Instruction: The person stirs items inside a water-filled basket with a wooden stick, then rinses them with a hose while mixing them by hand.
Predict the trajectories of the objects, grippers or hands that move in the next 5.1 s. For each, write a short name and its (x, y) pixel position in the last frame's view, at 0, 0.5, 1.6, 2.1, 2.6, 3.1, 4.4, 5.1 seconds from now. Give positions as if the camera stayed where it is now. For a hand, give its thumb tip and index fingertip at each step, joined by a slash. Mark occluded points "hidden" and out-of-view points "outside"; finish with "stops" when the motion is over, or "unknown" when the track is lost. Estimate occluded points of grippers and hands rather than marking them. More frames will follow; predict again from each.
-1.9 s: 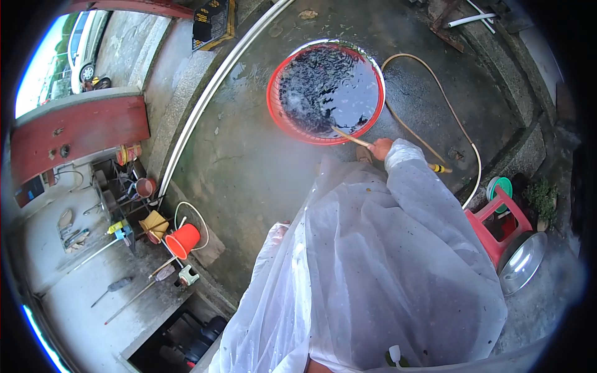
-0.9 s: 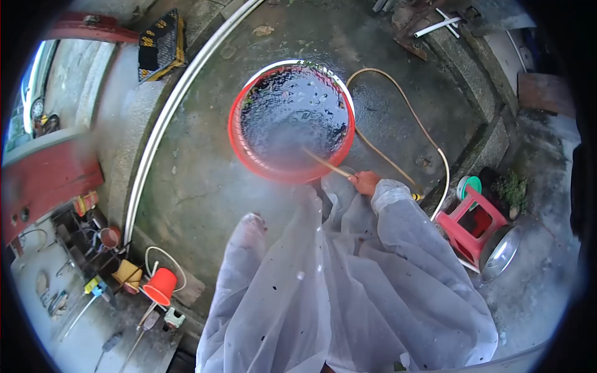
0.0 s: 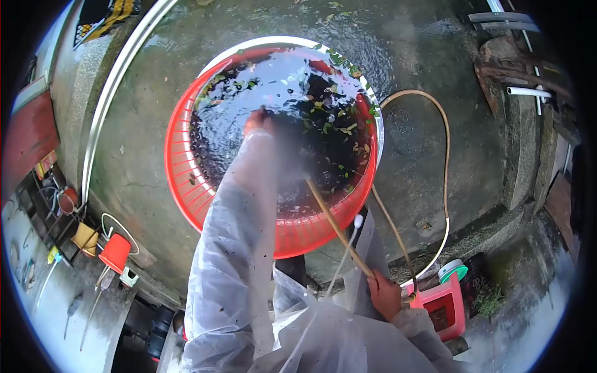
tan rubber water hose: (340, 232) (338, 228) (344, 229) (341, 254) (335, 260) (341, 265) (328, 250) (319, 254)
left hand: (268, 119)/(261, 111) (274, 110)/(272, 108) (264, 112)/(255, 111) (297, 163)/(285, 153) (287, 183)/(280, 178) (303, 182)/(294, 177) (243, 138)/(226, 140) (287, 146)/(275, 130)
right hand: (370, 280)/(373, 274) (369, 278)/(373, 270) (370, 278)/(375, 271) (371, 295)/(373, 285) (366, 300)/(370, 294) (363, 295)/(368, 293) (363, 290)/(370, 290) (353, 295)/(361, 294)

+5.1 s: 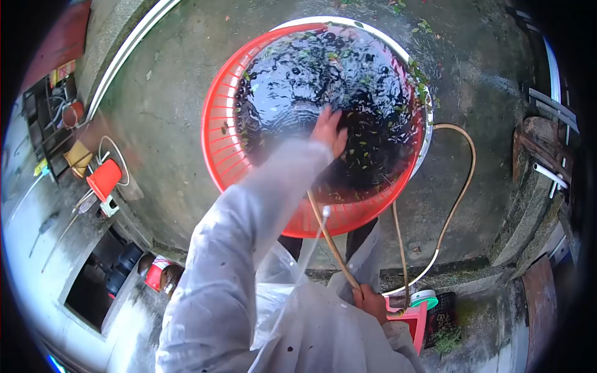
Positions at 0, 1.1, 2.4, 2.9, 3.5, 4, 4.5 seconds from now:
tan rubber water hose: (332, 244) (192, 296) (242, 341) (264, 347) (267, 345) (278, 347) (289, 340)
left hand: (342, 131)/(336, 112) (153, 239)/(155, 233) (200, 260)/(199, 259) (202, 256)/(201, 254) (206, 254)/(204, 252) (207, 252)/(204, 249) (199, 271)/(197, 267)
right hand: (354, 292)/(360, 293) (232, 341)/(243, 332) (267, 362)/(286, 349) (279, 364)/(296, 350) (292, 365)/(305, 352) (296, 365)/(310, 350) (302, 357)/(318, 345)

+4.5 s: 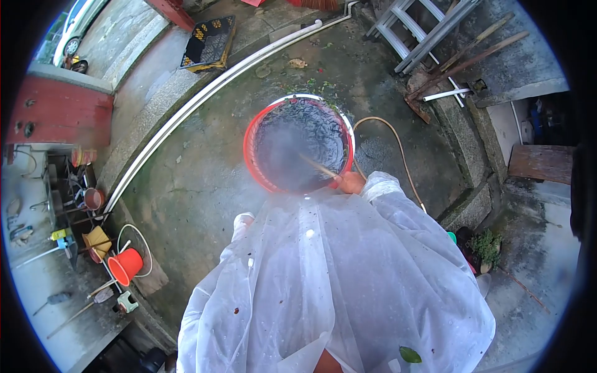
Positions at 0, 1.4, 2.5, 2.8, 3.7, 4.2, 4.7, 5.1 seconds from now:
tan rubber water hose: (321, 168) (320, 176) (310, 163) (303, 155) (289, 136) (290, 129) (294, 127) (296, 127)
right hand: (335, 179)/(342, 183) (333, 185)/(337, 186) (328, 173)/(333, 178) (323, 168)/(329, 173) (306, 149)/(314, 155) (308, 142)/(316, 150) (310, 138)/(318, 146) (311, 138)/(318, 149)

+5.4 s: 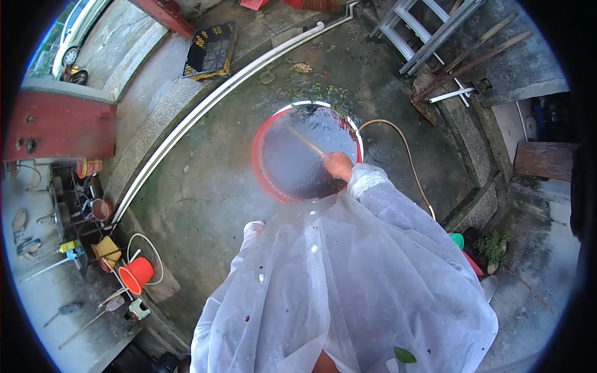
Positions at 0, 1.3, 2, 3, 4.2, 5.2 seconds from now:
tan rubber water hose: (307, 143) (335, 175) (351, 200) (360, 208) (340, 190) (339, 183)
left hand: (266, 225)/(262, 225) (322, 158)/(319, 161) (313, 181)/(312, 183) (352, 146)/(354, 146) (299, 158)/(293, 160) (310, 110)/(307, 105)
right hand: (324, 155)/(330, 168) (353, 190)/(354, 193) (377, 210)/(378, 210) (367, 209)/(369, 212) (367, 200)/(366, 201) (364, 190)/(367, 196)

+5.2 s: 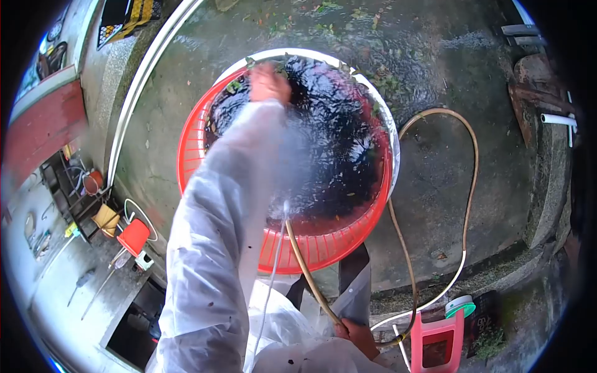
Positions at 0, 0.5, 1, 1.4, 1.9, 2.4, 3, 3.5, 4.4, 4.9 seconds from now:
tan rubber water hose: (308, 278) (304, 275) (300, 275) (299, 276) (301, 276) (299, 275) (291, 280) (281, 279) stops
left hand: (282, 77)/(275, 65) (283, 74)/(285, 69) (284, 155)/(287, 152) (247, 58)/(257, 59) (288, 40)/(283, 33) (322, 111)/(315, 89) (291, 185)/(286, 168) (239, 152)/(232, 140) (283, 213)/(285, 196) (227, 134)/(221, 128)
right hand: (337, 327)/(341, 327) (332, 326)/(336, 324) (330, 325)/(335, 326) (330, 325)/(334, 326) (330, 326)/(335, 325) (329, 326)/(334, 325) (320, 330)/(324, 327) (306, 328)/(309, 324) (299, 326)/(303, 321) (303, 327)/(308, 321)

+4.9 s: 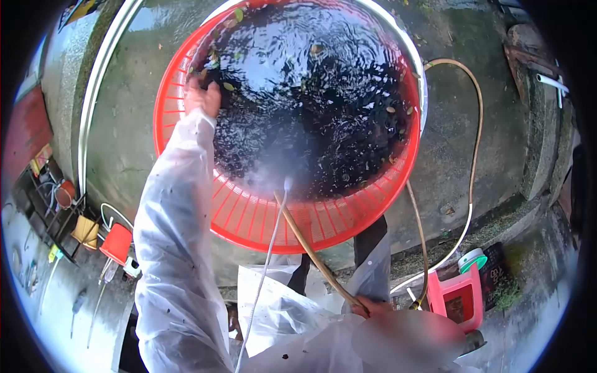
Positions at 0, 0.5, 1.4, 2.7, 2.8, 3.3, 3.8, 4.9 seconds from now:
tan rubber water hose: (312, 255) (319, 252) (307, 262) (319, 254) (321, 254) (323, 257) (319, 257) (325, 251)
left hand: (218, 84)/(208, 80) (278, 59)/(265, 64) (210, 143)/(198, 139) (237, 116)/(214, 99) (226, 124)/(202, 121) (276, 128)/(274, 126) (198, 124)/(188, 126) outside
right hand: (354, 310)/(356, 302) (364, 310)/(365, 302) (353, 318)/(355, 310) (368, 313)/(367, 304) (370, 312)/(369, 304) (369, 312)/(370, 303) (365, 310)/(365, 302) (373, 309)/(373, 300)

